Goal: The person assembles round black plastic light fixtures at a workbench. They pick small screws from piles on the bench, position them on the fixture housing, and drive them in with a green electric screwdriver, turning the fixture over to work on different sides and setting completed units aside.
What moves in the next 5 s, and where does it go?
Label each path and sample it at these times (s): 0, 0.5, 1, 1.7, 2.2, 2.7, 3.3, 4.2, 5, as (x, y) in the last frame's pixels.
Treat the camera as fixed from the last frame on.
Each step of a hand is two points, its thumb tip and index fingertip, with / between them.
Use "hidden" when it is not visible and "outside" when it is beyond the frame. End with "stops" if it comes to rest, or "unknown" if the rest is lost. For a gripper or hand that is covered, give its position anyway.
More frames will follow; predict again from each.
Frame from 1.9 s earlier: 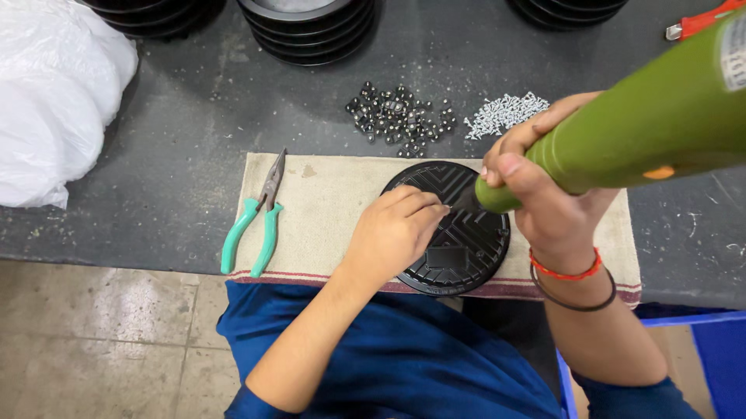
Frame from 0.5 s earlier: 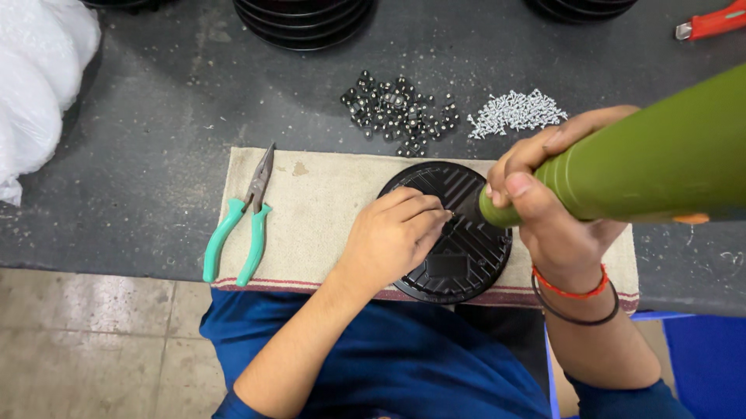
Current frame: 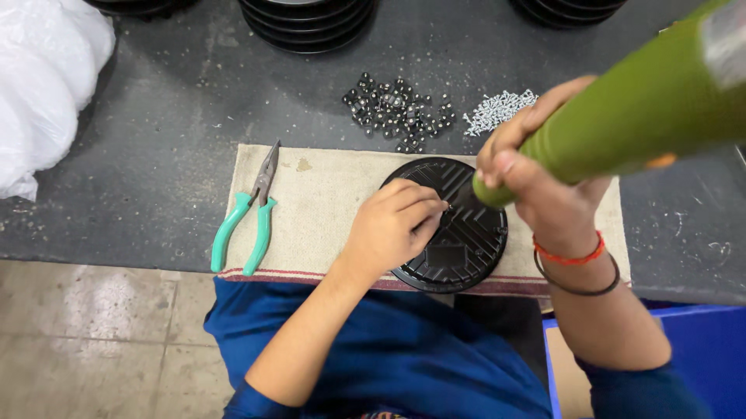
round black fixture housing: (443, 225) (443, 222) (443, 223) (445, 234) (472, 199) (444, 206) (447, 210) (438, 205) (438, 212)
green electric screwdriver: (618, 119) (612, 116) (616, 119) (639, 78) (612, 34) outside stops
white diffuser disc: hidden hidden hidden hidden hidden hidden (71, 57) (179, 98) (474, 246)
left hand: (440, 215)/(444, 206) (409, 195)/(418, 172) (410, 196)/(419, 174) (437, 277)/(412, 208) (428, 167)/(418, 147) (235, 61)/(237, 62) (133, 145)/(129, 143) (237, 121)/(219, 119) (442, 287)/(466, 265)
right hand: (504, 154)/(542, 120) (504, 143)/(541, 110) (512, 145)/(547, 112) (563, 105)/(589, 68) (648, 121)/(615, 116) (495, 184)/(504, 171) (496, 184)/(504, 175) (487, 178)/(497, 166) (506, 245)/(508, 213)

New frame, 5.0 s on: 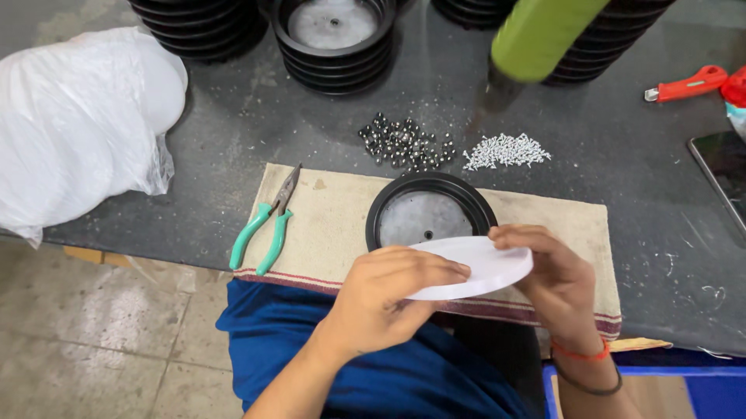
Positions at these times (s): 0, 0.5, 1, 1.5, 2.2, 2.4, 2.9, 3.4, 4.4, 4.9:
round black fixture housing: (430, 223) (430, 223) (450, 226) (443, 275) (434, 278) (433, 284) (453, 273) (456, 278) (453, 274) (448, 282)
white diffuser disc: (466, 267) (521, 251) (457, 263) (458, 304) (436, 310) (438, 315) (455, 301) (455, 302) (453, 305) hidden
left hand: (434, 301)/(455, 278) (374, 227)/(363, 213) (434, 253)/(438, 220) (424, 330)/(431, 275) (423, 337)/(414, 282) (414, 330)/(414, 287) (425, 307)/(441, 267) (457, 314)/(454, 266) (452, 306)/(436, 256) (451, 319)/(443, 279)
right hand: (499, 272)/(500, 241) (568, 257)/(573, 250) (490, 260)/(502, 237) (455, 292)/(500, 264) (443, 296)/(483, 274) (452, 289)/(501, 231) (461, 287)/(471, 253) (461, 292)/(476, 260) (457, 294)/(463, 244) (463, 289)/(461, 251)

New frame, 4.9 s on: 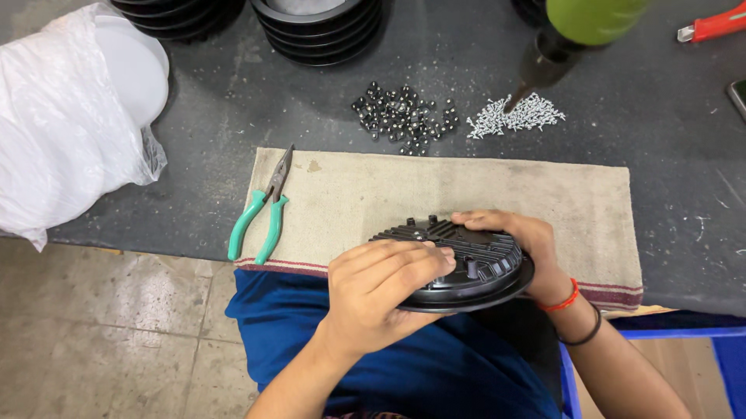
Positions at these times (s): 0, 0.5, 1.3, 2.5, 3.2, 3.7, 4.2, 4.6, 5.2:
round black fixture housing: (452, 263) (454, 261) (461, 244) (450, 238) (463, 214) (461, 218) (462, 217) (464, 215) (439, 207)
green electric screwdriver: (589, 17) (589, 17) (589, 17) (589, 17) (740, 56) (737, 132) (729, 129) (734, 137) outside
white diffuser disc: hidden hidden (469, 266) hidden (475, 229) (475, 230) (476, 231) (476, 231) (452, 220)
small silver screw: hidden hidden hidden (467, 247) (474, 216) (476, 226) (477, 222) hidden hidden
left hand: (457, 301)/(445, 261) (457, 299)/(443, 254) (462, 272)/(445, 221) (450, 266)/(448, 214) (474, 239)/(446, 188) (474, 246)/(447, 197) (476, 244)/(451, 195) (475, 239)/(448, 190) (432, 229)/(404, 185)
right hand: (472, 265)/(469, 226) (470, 260)/(469, 223) (500, 142)/(508, 136) (512, 257)/(479, 252) (691, 56)/(719, 10) (720, 144)/(733, 71) (663, 156)/(693, 73) (612, 157)/(679, 84) (645, 107)/(623, 14)

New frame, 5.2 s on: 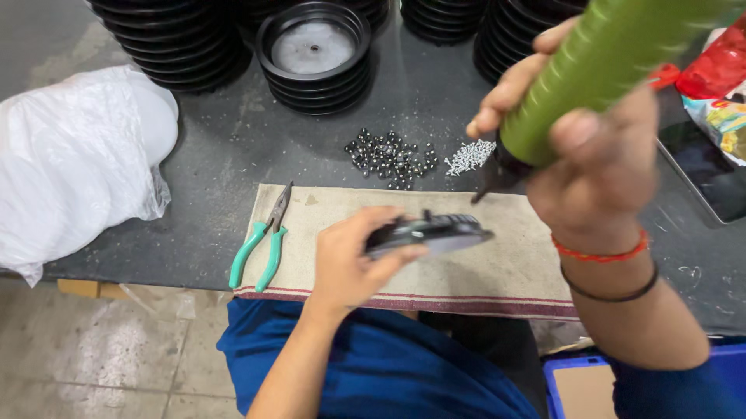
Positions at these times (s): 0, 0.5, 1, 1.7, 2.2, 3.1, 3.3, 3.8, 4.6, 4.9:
round black fixture housing: (425, 234) (422, 231) (423, 272) (437, 244) (432, 249) (429, 256) (428, 252) (426, 267) (436, 255) (430, 242)
green electric screwdriver: (589, 70) (517, 57) stops
white diffuser disc: (437, 246) (419, 243) (426, 304) hidden hidden hidden hidden hidden hidden hidden
left hand: (420, 254)/(394, 215) (395, 244)/(382, 206) (418, 296)/(417, 250) (438, 268)/(420, 221) (436, 270)/(417, 224) (447, 281)/(428, 232) (451, 278)/(432, 229) (445, 288)/(433, 243) (455, 280)/(434, 232) (448, 270)/(422, 222)
right hand: (575, 144)/(555, 81) (440, 256)/(446, 225) (432, 293)/(431, 249) (469, 176)/(476, 171) (469, 175)/(470, 166) (465, 266)/(454, 255) (467, 266)/(450, 254) (464, 280)/(447, 269) (477, 264)/(464, 259) (483, 249)/(459, 238)

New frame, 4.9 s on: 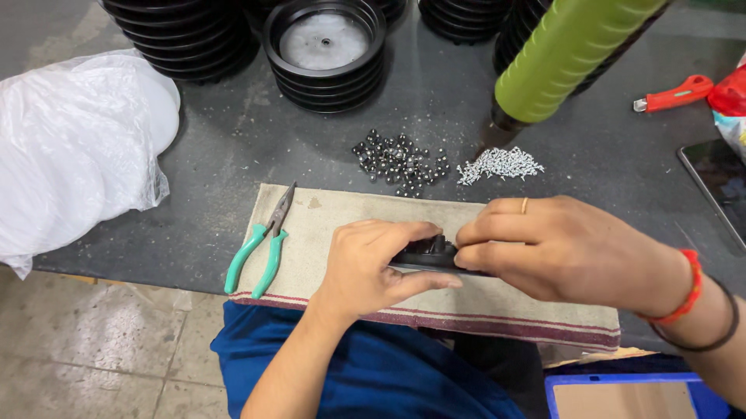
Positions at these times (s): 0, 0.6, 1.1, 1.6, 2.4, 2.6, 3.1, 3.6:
round black fixture housing: (437, 256) (434, 253) (447, 254) (449, 249) (448, 248) (450, 252) (430, 247) outside
green electric screwdriver: (568, 52) (568, 52) (568, 52) (669, 116) (667, 146) (664, 145) (602, 81) (382, 77)
left hand: (454, 288)/(430, 234) (449, 284)/(428, 233) (450, 284)/(427, 231) (454, 273)/(429, 227) (459, 275)/(432, 228) (456, 277)/(433, 229) (418, 268)/(395, 226) (461, 299)/(462, 267)
right hand: (494, 269)/(469, 257) (486, 259)/(455, 246) (512, 247)/(522, 248) (577, 153)/(590, 117) (550, 187)/(581, 139) (533, 195)/(573, 144) (565, 261)/(573, 123) outside

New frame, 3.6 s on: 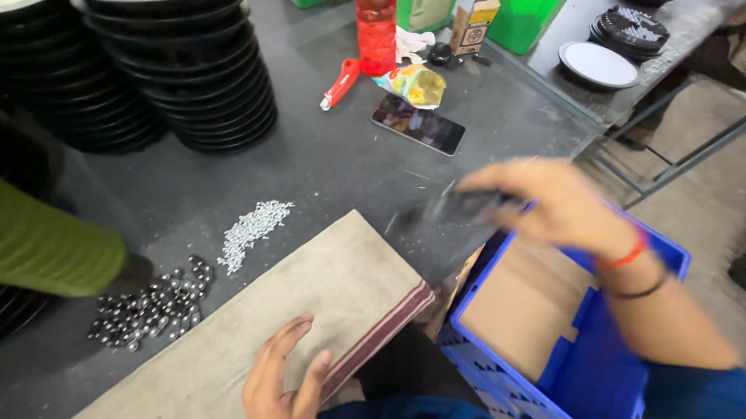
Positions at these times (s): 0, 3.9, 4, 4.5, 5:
left hand: (326, 352)/(304, 327) (357, 306)/(342, 304) (356, 307)/(341, 305) (345, 314)/(331, 304) (333, 307)/(323, 297)
right hand: (494, 218)/(472, 187) (403, 147)/(396, 159) (403, 152)/(393, 166) (379, 267)/(362, 317) (445, 252)/(415, 309)

